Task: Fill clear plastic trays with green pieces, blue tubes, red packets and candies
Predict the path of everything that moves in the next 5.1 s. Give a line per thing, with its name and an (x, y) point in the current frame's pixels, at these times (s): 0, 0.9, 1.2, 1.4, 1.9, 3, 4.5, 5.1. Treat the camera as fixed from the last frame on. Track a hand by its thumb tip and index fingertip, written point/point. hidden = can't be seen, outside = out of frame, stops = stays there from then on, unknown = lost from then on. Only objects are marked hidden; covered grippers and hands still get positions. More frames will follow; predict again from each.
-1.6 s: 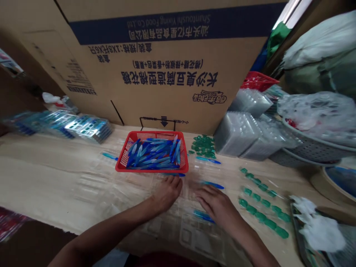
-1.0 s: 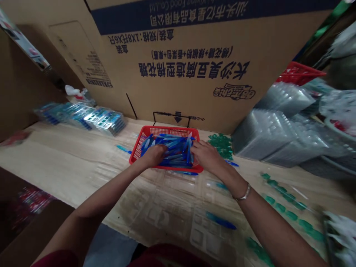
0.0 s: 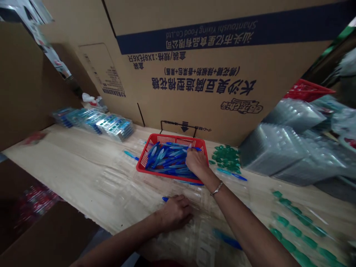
blue tube: (167, 200) (180, 207) (182, 217) (178, 207) (177, 216) (184, 214) hidden (159, 235)
bunch of blue tubes: hidden hidden hidden hidden hidden (223, 185) (175, 218) (178, 220)
blue tube: hidden hidden hidden hidden hidden hidden (142, 193) (139, 202)
left hand: (192, 217)/(188, 216) (174, 208)/(180, 206) (173, 215)/(180, 213) (172, 214)/(173, 210) (177, 210)/(176, 212) (175, 210)/(176, 211) (147, 210)/(151, 204) (137, 198)/(135, 189)
right hand: (190, 156)/(187, 152) (192, 165)/(191, 161) (194, 159)/(193, 157) (186, 164)/(182, 163) (185, 165)/(182, 162) (214, 188)/(215, 186) (163, 218)/(162, 212) (167, 211)/(167, 204)

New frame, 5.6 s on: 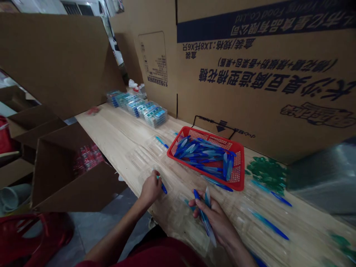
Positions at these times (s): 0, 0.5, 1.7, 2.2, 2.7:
bunch of blue tubes: (204, 211) (202, 211) hidden (220, 211) (243, 201)
blue tube: (161, 184) (164, 178) stops
blue tube: hidden hidden (136, 149) (147, 157) (144, 156)
left hand: (160, 178)/(160, 176) (165, 180)/(161, 170) (141, 146)/(138, 145) (146, 159)/(148, 153) (149, 158)/(149, 151)

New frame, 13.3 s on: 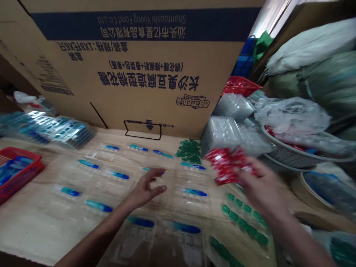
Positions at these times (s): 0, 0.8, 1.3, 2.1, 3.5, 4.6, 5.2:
bunch of red packets: hidden (159, 221) (159, 214) (169, 202) outside (113, 220) (126, 213)
red packet: hidden hidden hidden hidden (148, 250) (134, 250) (134, 250)
red packet: hidden hidden hidden hidden hidden (150, 216) (149, 205)
left hand: (163, 185)/(166, 173) (168, 226)/(169, 218) (168, 215)/(163, 212) (179, 204)/(177, 198) (83, 251)/(88, 241) (120, 217)/(124, 220) (130, 211)/(137, 207)

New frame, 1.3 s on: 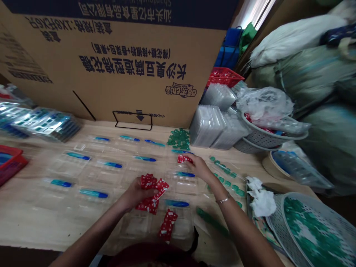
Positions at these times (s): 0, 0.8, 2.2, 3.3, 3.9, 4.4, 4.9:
bunch of red packets: (151, 193) (160, 182) (64, 248) (108, 204) (120, 196) (114, 195) (105, 201)
red packet: hidden hidden (141, 226) (128, 227) stops
red packet: hidden hidden hidden (143, 199) (142, 190) (148, 184) (148, 184)
red packet: hidden hidden hidden hidden hidden (152, 153) (126, 151)
left hand: (159, 192)/(155, 191) (169, 183)/(167, 179) (81, 230)/(84, 224) (115, 200)/(119, 203) (124, 193)/(130, 190) (119, 191)/(125, 189) (108, 195)/(113, 183)
right hand: (186, 162)/(181, 157) (186, 205)/(177, 202) (145, 222)/(148, 222) (139, 192)/(141, 188) (135, 186)/(134, 180) (154, 154)/(155, 153) (128, 151)/(128, 151)

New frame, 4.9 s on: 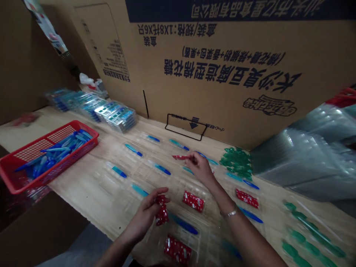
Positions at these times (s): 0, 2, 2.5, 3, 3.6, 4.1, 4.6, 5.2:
bunch of red packets: hidden hidden hidden (219, 173) (195, 194) (196, 201) (193, 204) (187, 200)
red packet: hidden hidden hidden hidden hidden hidden (115, 162) (124, 165)
left hand: (166, 206)/(167, 190) (127, 207)/(125, 199) (125, 206)/(124, 199) (197, 196)/(191, 177) (149, 149)/(145, 150) (167, 165)/(164, 158) (117, 162)/(119, 161) (175, 226)/(175, 202)

